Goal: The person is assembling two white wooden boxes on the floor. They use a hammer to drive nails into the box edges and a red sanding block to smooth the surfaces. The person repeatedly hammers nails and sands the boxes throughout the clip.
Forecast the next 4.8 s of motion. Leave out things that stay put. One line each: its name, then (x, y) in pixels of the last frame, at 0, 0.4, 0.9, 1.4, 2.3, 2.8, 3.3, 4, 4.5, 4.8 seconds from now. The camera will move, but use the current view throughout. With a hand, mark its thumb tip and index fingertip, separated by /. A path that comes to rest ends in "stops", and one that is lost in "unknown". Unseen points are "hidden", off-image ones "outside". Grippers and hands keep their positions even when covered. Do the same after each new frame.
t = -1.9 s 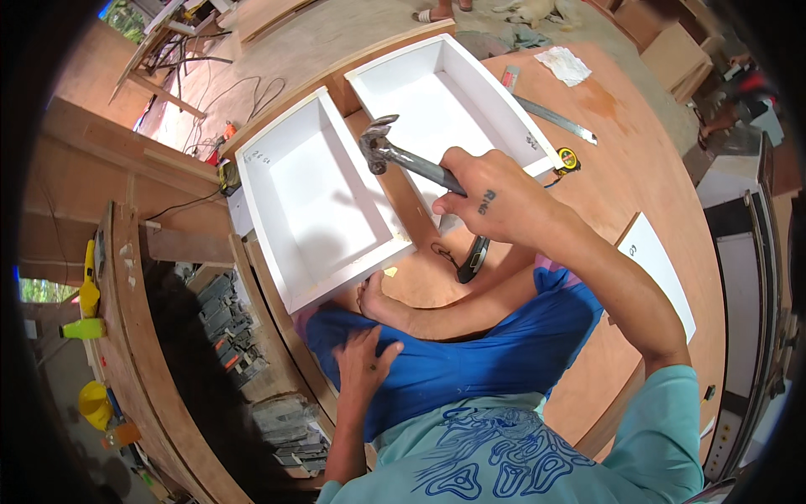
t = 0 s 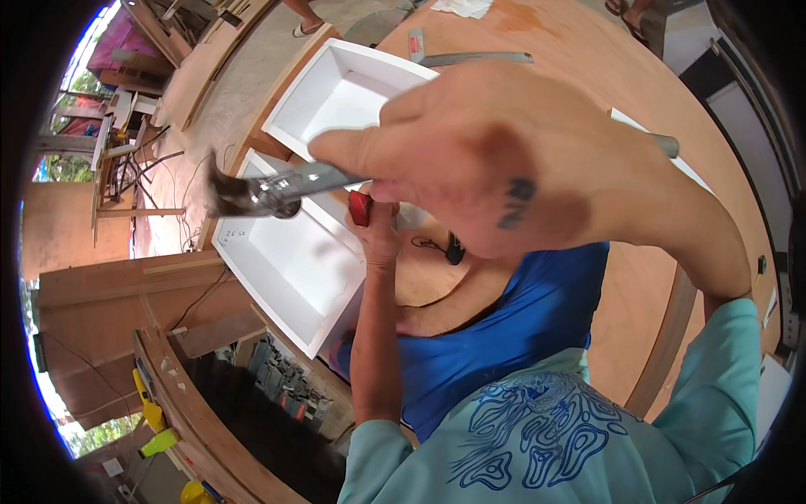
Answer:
steel claw hammer: (346, 175) (366, 163) (319, 140) (390, 182) (409, 159) (555, 234) (400, 243) (388, 231) (413, 231) (645, 197)
red-handled metal scraper: (365, 210) (361, 207) (369, 206) (370, 209) (374, 202) (380, 198) (407, 170) (410, 191) (411, 183) (394, 200)
left hand: (387, 194)/(391, 199) (386, 186)/(383, 189) (385, 187)/(395, 184) (390, 186)/(394, 193) (394, 186)/(393, 181) (356, 215)/(323, 162) (439, 177)/(427, 152) (420, 181)/(419, 179) (427, 184)/(420, 188) (396, 234)/(356, 192)
right hand: (433, 190)/(381, 161) (445, 181)/(399, 148) (415, 161)/(347, 111) (452, 208)/(400, 165) (455, 183)/(412, 141) (556, 230)/(547, 199) (479, 225)/(450, 147) (468, 245)/(402, 203) (476, 226)/(433, 178) (637, 192)/(643, 187)

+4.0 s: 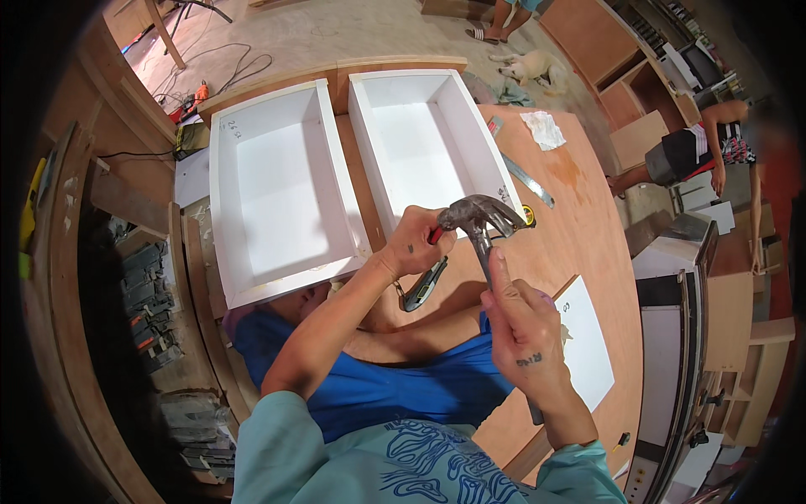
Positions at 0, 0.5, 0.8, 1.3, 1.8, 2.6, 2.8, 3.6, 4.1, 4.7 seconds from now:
steel claw hammer: (489, 265) (516, 281) (580, 342) (523, 385) (514, 425) stops
red-handled metal scraper: (436, 234) (438, 229) (426, 233) (413, 183) (391, 324) (366, 319) (374, 316) (441, 312) stops
left hand: (453, 234)/(453, 232) (454, 240)/(444, 238) (406, 258)/(401, 202) (420, 138)/(427, 160) (387, 271)/(393, 285) (358, 296)/(360, 294) (355, 294)/(347, 294) (399, 258)/(388, 245) (394, 253)/(381, 245) (387, 258)/(383, 244)
right hand: (495, 306)/(495, 251) (506, 297)/(513, 249) (571, 335)/(575, 334) (518, 386)/(523, 384) (436, 281)/(438, 261) (461, 280)/(465, 284) (453, 268)/(457, 262) (411, 256)/(415, 233) stops

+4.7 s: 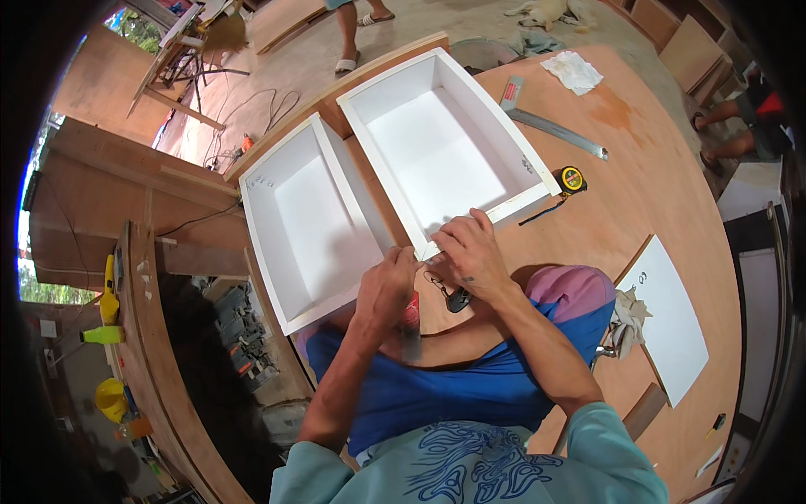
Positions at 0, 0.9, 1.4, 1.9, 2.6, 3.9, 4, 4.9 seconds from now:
small white edging offcut: hidden (423, 249) (455, 306) (449, 283) (440, 247) hidden hidden (487, 295)
left hand: (418, 265)/(412, 252) (421, 265)/(416, 266) (449, 319)/(443, 320) (438, 308)/(442, 293) (422, 255)/(434, 236) (437, 270)/(436, 257) (440, 272)/(439, 258) (445, 256)/(432, 254)
right hand: (441, 261)/(437, 237) (442, 258)/(436, 238) (447, 254)/(444, 230) (464, 253)/(461, 234) (447, 253)/(442, 238) (470, 263)/(440, 236) (472, 267)/(440, 238) (566, 337)/(600, 310)

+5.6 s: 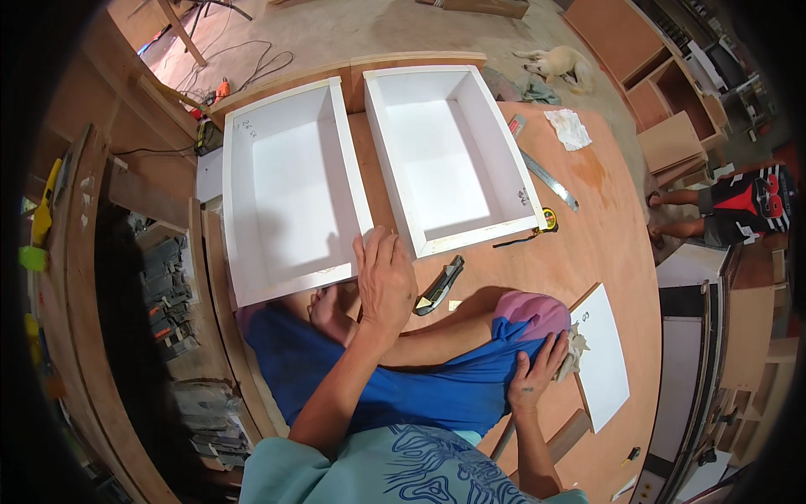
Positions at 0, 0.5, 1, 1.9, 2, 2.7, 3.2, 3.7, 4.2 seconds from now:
steel claw hammer: (505, 436) (505, 436) (505, 436) (505, 436) (505, 436) (505, 436) (505, 436) (505, 436) (544, 412)
crumpled off-white rag: (573, 349) (573, 349) (573, 349) (573, 349) (573, 349) (566, 348) (534, 299) (447, 268) (431, 261)
left hand: (413, 256)/(402, 244) (431, 256)/(409, 239) (423, 257)/(407, 243) (407, 261)/(413, 253) (419, 256)/(415, 249) (420, 261)/(414, 255) (464, 296)/(452, 266) (453, 300)/(454, 285) (433, 266)/(436, 270)

